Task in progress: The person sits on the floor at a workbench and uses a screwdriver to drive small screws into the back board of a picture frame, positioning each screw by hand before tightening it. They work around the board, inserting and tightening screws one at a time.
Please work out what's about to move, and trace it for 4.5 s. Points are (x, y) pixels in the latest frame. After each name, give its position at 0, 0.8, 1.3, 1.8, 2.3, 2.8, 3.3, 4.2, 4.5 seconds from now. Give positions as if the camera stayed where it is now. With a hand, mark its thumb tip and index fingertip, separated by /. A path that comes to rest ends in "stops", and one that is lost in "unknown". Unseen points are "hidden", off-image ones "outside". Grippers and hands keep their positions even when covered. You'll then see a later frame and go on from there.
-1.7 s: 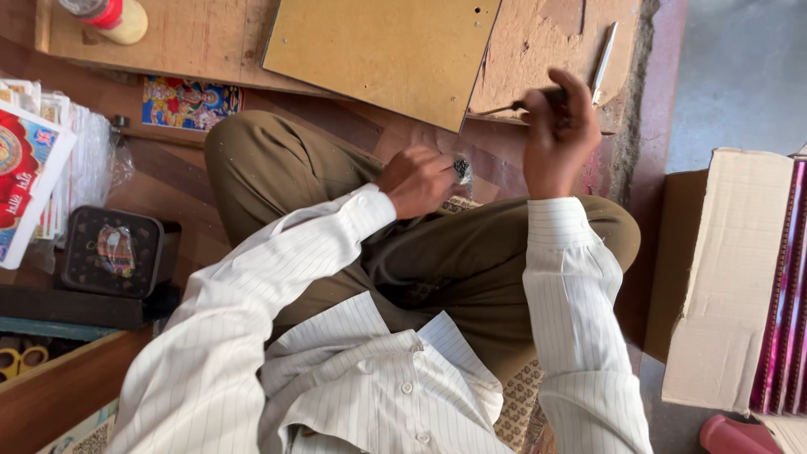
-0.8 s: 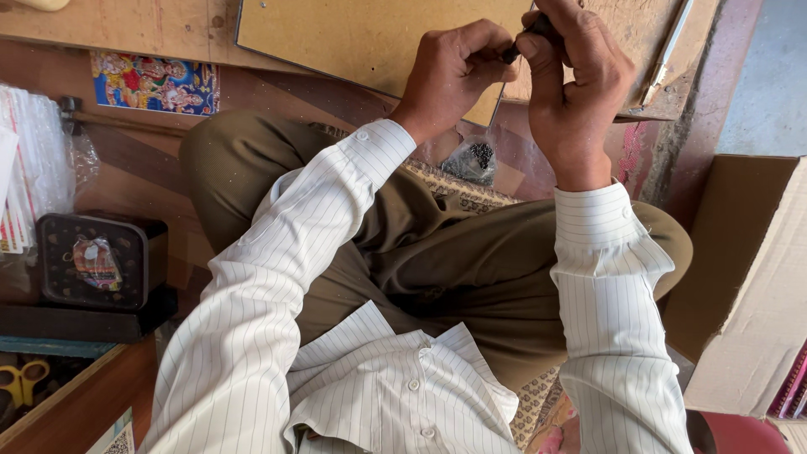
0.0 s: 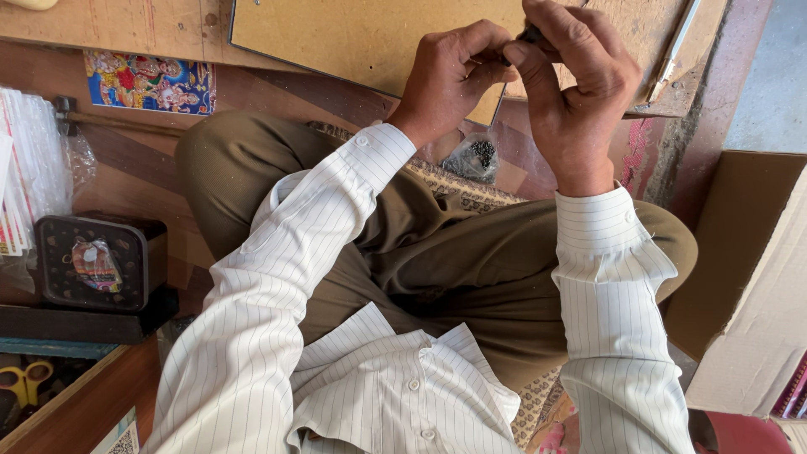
black-handled screwdriver: (525, 40) (526, 47) (534, 44) (535, 42) (538, 40) (592, 51) (589, 47) (559, 110) (550, 107)
left hand: (515, 64)/(511, 51) (530, 70)/(501, 58) (525, 71)/(501, 56) (526, 72)/(499, 55) (505, 63)/(498, 39) (463, 74)/(474, 81) (459, 86)/(473, 78) (453, 107)/(447, 100) (450, 96)/(459, 80)
right hand: (514, 43)/(534, 3) (511, 49)/outside (512, 47)/outside (513, 49)/(531, 1) (526, 52)/(537, 11) (558, 39)/(564, 29) (557, 27)/(557, 27) (629, 36)/(591, 35) (611, 60)/(585, 62)

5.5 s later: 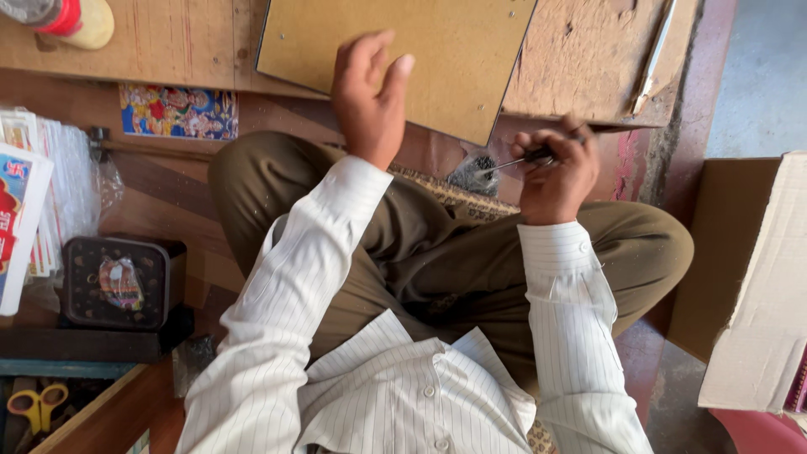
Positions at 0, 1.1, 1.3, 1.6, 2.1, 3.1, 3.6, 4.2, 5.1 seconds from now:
black-handled screwdriver: (526, 159) (551, 130) (549, 131) (553, 136) (521, 133) (500, 126) (505, 139) (532, 270) (499, 225)
left hand: (413, 65)/(395, 43) (483, 123)/(483, 119) (483, 122)/(485, 118) (484, 121)/(485, 117) (483, 119)/(484, 118) (426, 55)/(429, 64) (431, 71)/(435, 72) (475, 212)/(470, 210) (473, 181)/(472, 196)
right hand: (567, 130)/(580, 109) (538, 115)/(546, 116) (538, 121)/(546, 121) (548, 124)/(553, 124) (548, 126)/(537, 131) (484, 105)/(476, 122) (497, 117)/(484, 134) (492, 245)/(497, 230) (486, 200)/(491, 182)

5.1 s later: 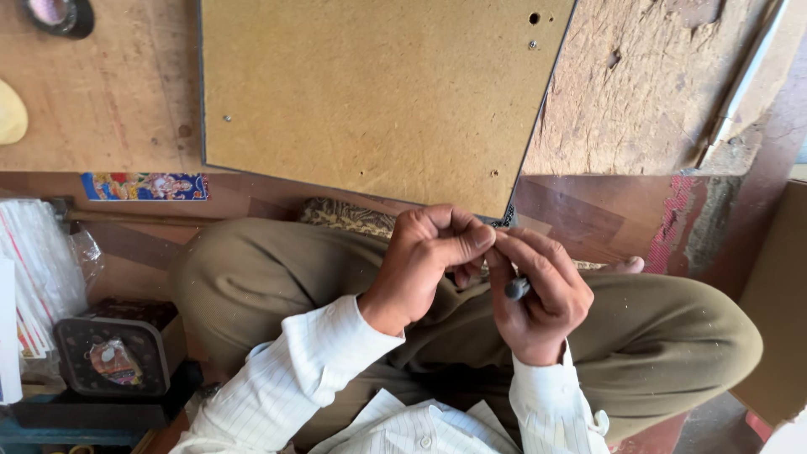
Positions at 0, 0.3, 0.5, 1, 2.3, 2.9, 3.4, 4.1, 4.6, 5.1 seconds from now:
black-handled screwdriver: (516, 286) (541, 189) (545, 185) (552, 180) (549, 172) (553, 165) (551, 151) (538, 131) (534, 115) (560, 172)
small screw: (499, 228) (507, 185) (511, 159) (512, 158) (507, 152) (507, 145) (505, 135) (495, 121) (485, 109) (495, 125)
left hand: (485, 227)/(484, 242) (488, 156)/(486, 145) (489, 134)/(487, 124) (496, 142)/(492, 135) (500, 147)/(492, 151) (499, 141)/(494, 148) (496, 132)/(490, 136) (486, 126)/(494, 122) (478, 105)/(482, 103) (487, 115)/(494, 115)
right hand: (501, 250)/(506, 236) (515, 175)/(523, 166) (515, 167)/(522, 160) (513, 169)/(520, 159) (517, 157)/(523, 150) (518, 151)/(525, 144) (517, 141)/(522, 135) (504, 123)/(508, 119) (515, 117)/(528, 108) (568, 180)/(614, 159)

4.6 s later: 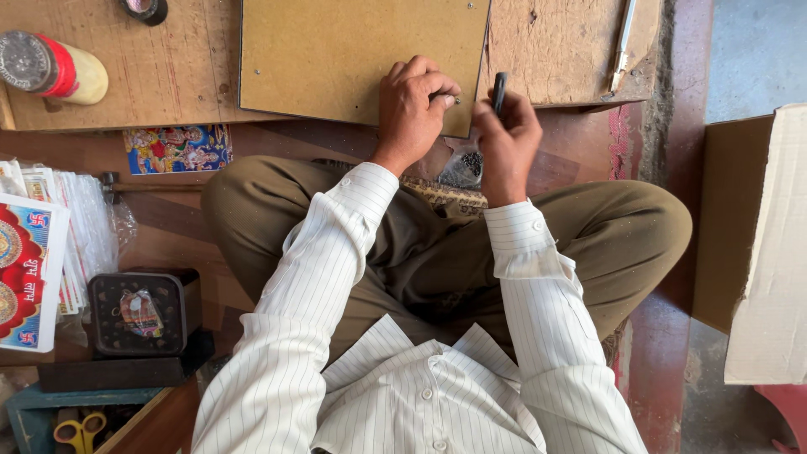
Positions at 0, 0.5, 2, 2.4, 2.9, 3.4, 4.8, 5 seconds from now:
black-handled screwdriver: (497, 103) (517, 126) (505, 137) (504, 137) (506, 137) (497, 135) (504, 128) (504, 128)
small screw: (456, 101) (466, 112) (467, 106) (467, 107) (469, 107) stops
left hand: (451, 99)/(453, 95) (459, 105)/(464, 103) (464, 105)/(469, 104) (465, 104)/(469, 105) (465, 104)/(470, 105) (462, 99)/(473, 106) (472, 105)/(473, 106) (471, 105)/(474, 106)
right hand: (482, 106)/(491, 99) (525, 132)/(556, 107) (507, 147)/(506, 130) (508, 148)/(506, 131) (509, 147)/(506, 128) (498, 139)/(498, 130) (511, 140)/(505, 125) (512, 140)/(504, 125)

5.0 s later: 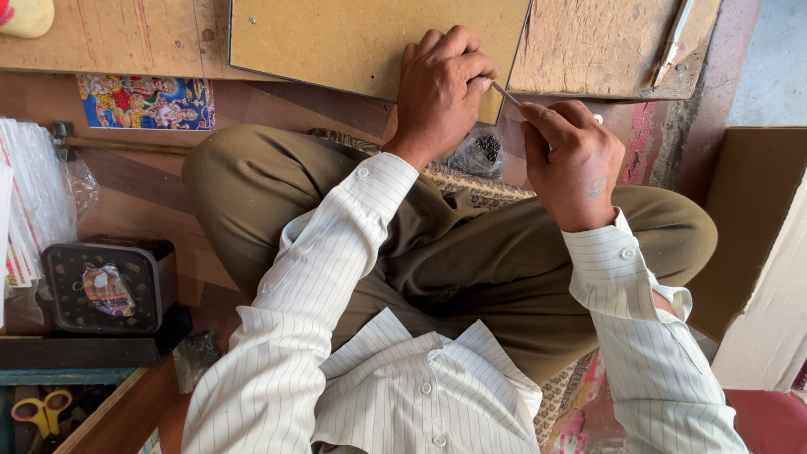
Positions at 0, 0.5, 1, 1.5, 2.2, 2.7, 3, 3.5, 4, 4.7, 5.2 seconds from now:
black-handled screwdriver: (523, 110) (524, 110) (527, 116) (530, 117) (526, 109) (533, 111) (556, 88) (545, 74) (534, 71) (510, 120) (491, 139)
left hand: (488, 78)/(491, 80) (488, 78)/(491, 81) (487, 79)/(491, 82) (488, 75)/(493, 82) (489, 75)/(494, 80) (489, 77)/(496, 80) (488, 76)/(499, 75) (483, 77)/(489, 76) (478, 76)/(486, 72) (452, 51)/(449, 56) (461, 58)/(456, 58)
right hand: (529, 125)/(524, 107) (530, 124)/(526, 108) (525, 123)/(525, 107) (526, 120)/(524, 113) (529, 117)/(523, 111) (534, 99)/(520, 110) (555, 95)/(548, 99) (514, 87)/(517, 81) (509, 80)/(517, 65) (513, 125)/(510, 115) (498, 137)/(498, 130)

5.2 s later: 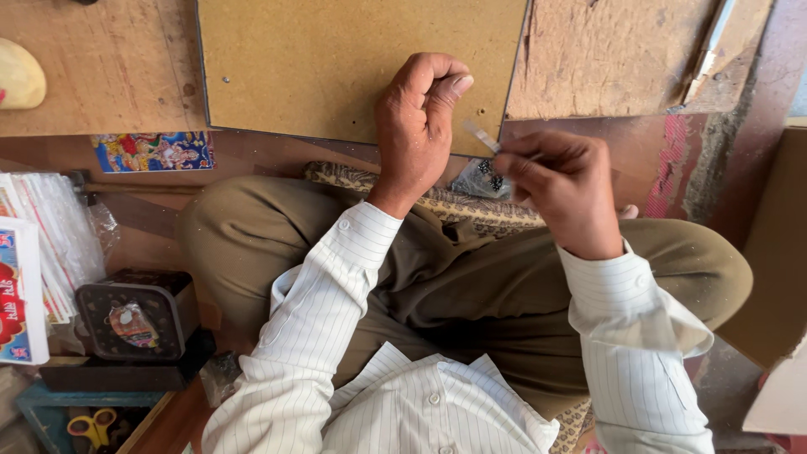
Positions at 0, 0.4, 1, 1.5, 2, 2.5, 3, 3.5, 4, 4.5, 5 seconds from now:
black-handled screwdriver: (502, 154) (520, 144) (523, 138) (566, 174) (580, 277) (537, 240) (537, 157) (541, 142) (540, 139) (535, 137) (538, 130)
small screw: hidden hidden hidden hidden hidden (491, 204) (494, 160) (496, 123) stops
left hand: (462, 73)/(456, 74) (465, 74)/(461, 75) (465, 74)/(460, 74) (440, 123)/(441, 105) (438, 215)/(438, 200) (486, 205)/(484, 218) (469, 146)/(473, 144) (476, 128)/(484, 110) (483, 132)/(486, 122) (484, 125)/(485, 116) (483, 121)/(483, 111)
right hand: (509, 151)/(509, 144) (521, 148)/(522, 143) (523, 147)/(521, 140) (554, 163)/(556, 159) (540, 277)/(536, 259) (498, 226)/(503, 208) (499, 162)/(503, 151) (510, 136)/(514, 128) (504, 136)/(510, 128) (496, 135)/(503, 126) (501, 128)/(508, 123)

